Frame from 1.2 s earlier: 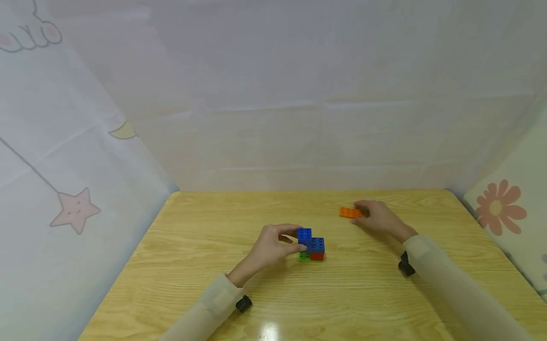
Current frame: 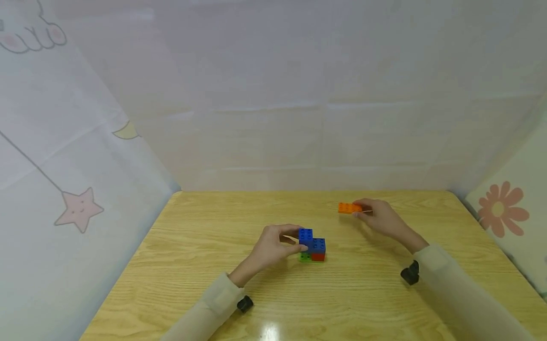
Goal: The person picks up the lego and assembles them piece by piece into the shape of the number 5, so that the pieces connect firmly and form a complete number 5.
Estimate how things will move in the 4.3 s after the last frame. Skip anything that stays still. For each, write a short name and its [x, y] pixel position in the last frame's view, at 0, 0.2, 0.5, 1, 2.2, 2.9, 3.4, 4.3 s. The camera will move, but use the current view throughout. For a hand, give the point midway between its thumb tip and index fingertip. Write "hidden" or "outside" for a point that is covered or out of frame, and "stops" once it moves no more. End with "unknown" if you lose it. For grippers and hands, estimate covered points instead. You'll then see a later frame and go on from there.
flat orange lego brick: [350, 208] [345, 211] [341, 213] [333, 221] [313, 233] stops
right hand: [345, 209] [342, 212] [338, 215] [330, 222] [310, 234] stops

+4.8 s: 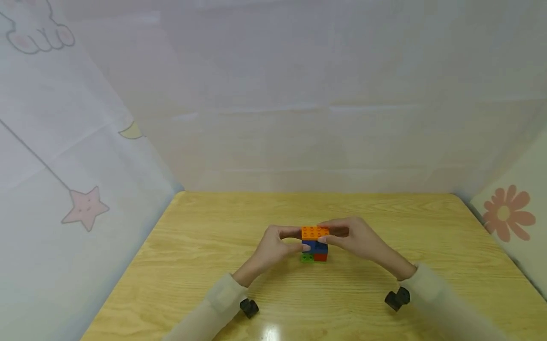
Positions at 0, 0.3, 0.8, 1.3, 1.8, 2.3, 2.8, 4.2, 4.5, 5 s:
flat orange lego brick: [315, 233] [317, 231] [317, 231] [317, 232] [316, 233] [317, 234] [320, 235] [312, 221] stops
left hand: [303, 240] [304, 238] [306, 238] [307, 238] [305, 239] [303, 239] [303, 241] [294, 231] stops
right hand: [311, 233] [312, 231] [312, 231] [312, 231] [312, 233] [314, 247] [317, 253] [314, 246] stops

